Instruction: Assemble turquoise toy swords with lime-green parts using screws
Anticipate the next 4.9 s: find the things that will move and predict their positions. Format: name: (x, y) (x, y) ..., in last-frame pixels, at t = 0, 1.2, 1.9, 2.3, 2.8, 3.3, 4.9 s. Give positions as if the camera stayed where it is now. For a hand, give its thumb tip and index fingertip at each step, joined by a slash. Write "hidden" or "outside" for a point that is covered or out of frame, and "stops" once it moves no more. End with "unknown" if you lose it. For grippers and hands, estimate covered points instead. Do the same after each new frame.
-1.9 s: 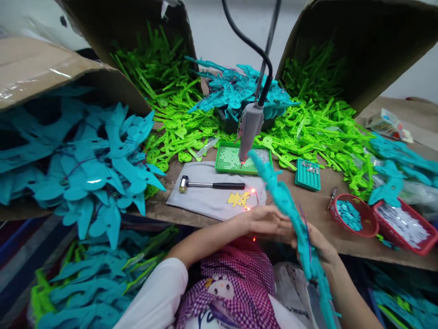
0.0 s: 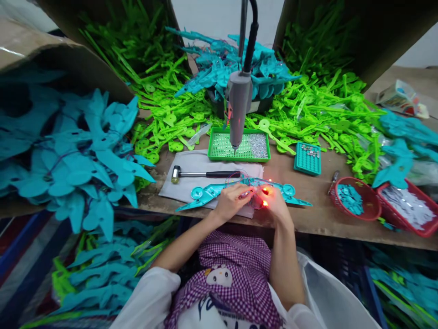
turquoise toy sword half with LED wires: (248, 186) (250, 200) (250, 200) (250, 200) (250, 200) (250, 200) (246, 199)
left hand: (251, 195)/(255, 191) (228, 201)/(235, 199) (189, 185)/(197, 191) (232, 214)/(235, 221) (216, 244)/(221, 229) (222, 231)/(225, 230) (239, 207)/(245, 202)
right hand: (255, 189)/(255, 197) (229, 212)/(225, 207) (380, 259)/(381, 257) (224, 217)/(224, 199) (219, 235)/(216, 237) (229, 238)/(230, 231) (253, 206)/(254, 203)

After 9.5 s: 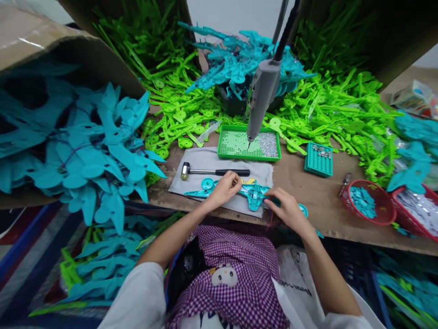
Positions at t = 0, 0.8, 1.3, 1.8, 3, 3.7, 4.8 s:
left hand: (241, 184)/(241, 186) (208, 167)/(209, 166) (192, 174)/(193, 173) (193, 180)/(192, 182) (206, 179)/(208, 180) (209, 186)/(203, 170) (211, 183)/(207, 174)
right hand: (266, 200)/(264, 196) (272, 207)/(266, 196) (271, 217)/(270, 215) (260, 187)/(260, 188) (260, 210)/(258, 213) (292, 175)/(294, 178) (224, 190)/(219, 192)

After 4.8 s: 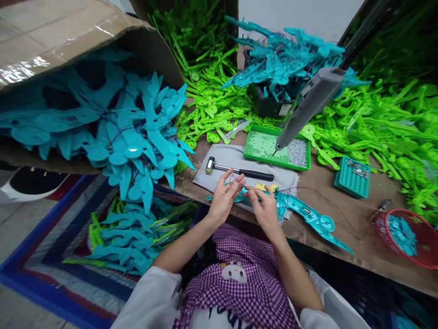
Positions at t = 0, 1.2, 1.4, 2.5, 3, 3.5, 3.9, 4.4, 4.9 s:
left hand: (238, 182)/(233, 171) (245, 187)/(233, 172) (245, 187)/(238, 176) (201, 190)/(199, 189) (190, 184)/(190, 180) (192, 182)/(192, 178) (194, 179)/(192, 179) (193, 181)/(194, 183) (205, 183)/(205, 183)
right hand: (250, 191)/(243, 191) (250, 190)/(248, 191) (250, 190)/(250, 192) (252, 187)/(250, 187) (290, 205)/(290, 191) (310, 205)/(306, 193) (296, 196)/(295, 188) (210, 148)/(209, 147) (209, 142)/(207, 134)

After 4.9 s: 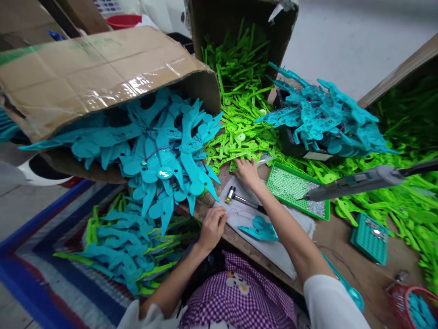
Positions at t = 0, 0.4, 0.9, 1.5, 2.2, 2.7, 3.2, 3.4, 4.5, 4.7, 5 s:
turquoise toy sword half with LED wires: (301, 254) (301, 254) (301, 254) (301, 254) (305, 258) (299, 258) (301, 242) (301, 247) (303, 253) stops
lime-green plastic arm piece: (240, 164) (246, 161) (259, 199) (254, 215) (249, 212) (246, 213) (243, 214) (245, 215) (243, 217) (246, 219) (247, 215)
left hand: (227, 215)/(226, 215) (247, 200)/(248, 193) (224, 226)/(222, 231) (248, 232)/(250, 224) (236, 241)/(239, 230) (234, 233)/(231, 225) (234, 233)/(233, 232) (235, 230)/(236, 230) (236, 235)/(234, 234) (234, 235)/(232, 227) (233, 228)/(237, 214)
right hand: (235, 170)/(233, 161) (242, 162)/(242, 157) (271, 220)/(267, 207) (269, 232)/(264, 225) (260, 229)/(255, 215) (254, 230)/(250, 213) (250, 233)/(245, 214) (250, 233)/(247, 215) (251, 230)/(248, 221) (252, 237)/(249, 221) (236, 239)/(231, 222)

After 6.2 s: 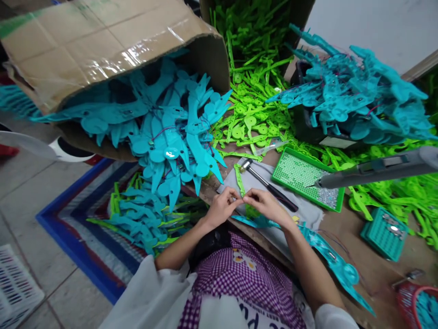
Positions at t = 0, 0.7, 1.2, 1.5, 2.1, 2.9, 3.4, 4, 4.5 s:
lime-green plastic arm piece: (244, 196) (244, 197) (245, 197) (244, 198) (244, 200) (247, 203) (246, 201) (241, 187) (243, 187)
left hand: (243, 201)/(238, 197) (249, 209)/(252, 201) (249, 210)/(252, 203) (250, 211)/(252, 204) (251, 212)/(253, 206) (254, 218)/(254, 210) (254, 217)/(255, 209) (236, 187)/(241, 181) (240, 186)/(245, 184)
right hand: (245, 200)/(245, 204) (243, 180)/(243, 182) (241, 181)/(242, 182) (241, 181)/(242, 182) (239, 183)/(241, 184) (238, 186)/(243, 189) (245, 188)/(246, 187) (240, 195)/(238, 193) (244, 196)/(242, 195)

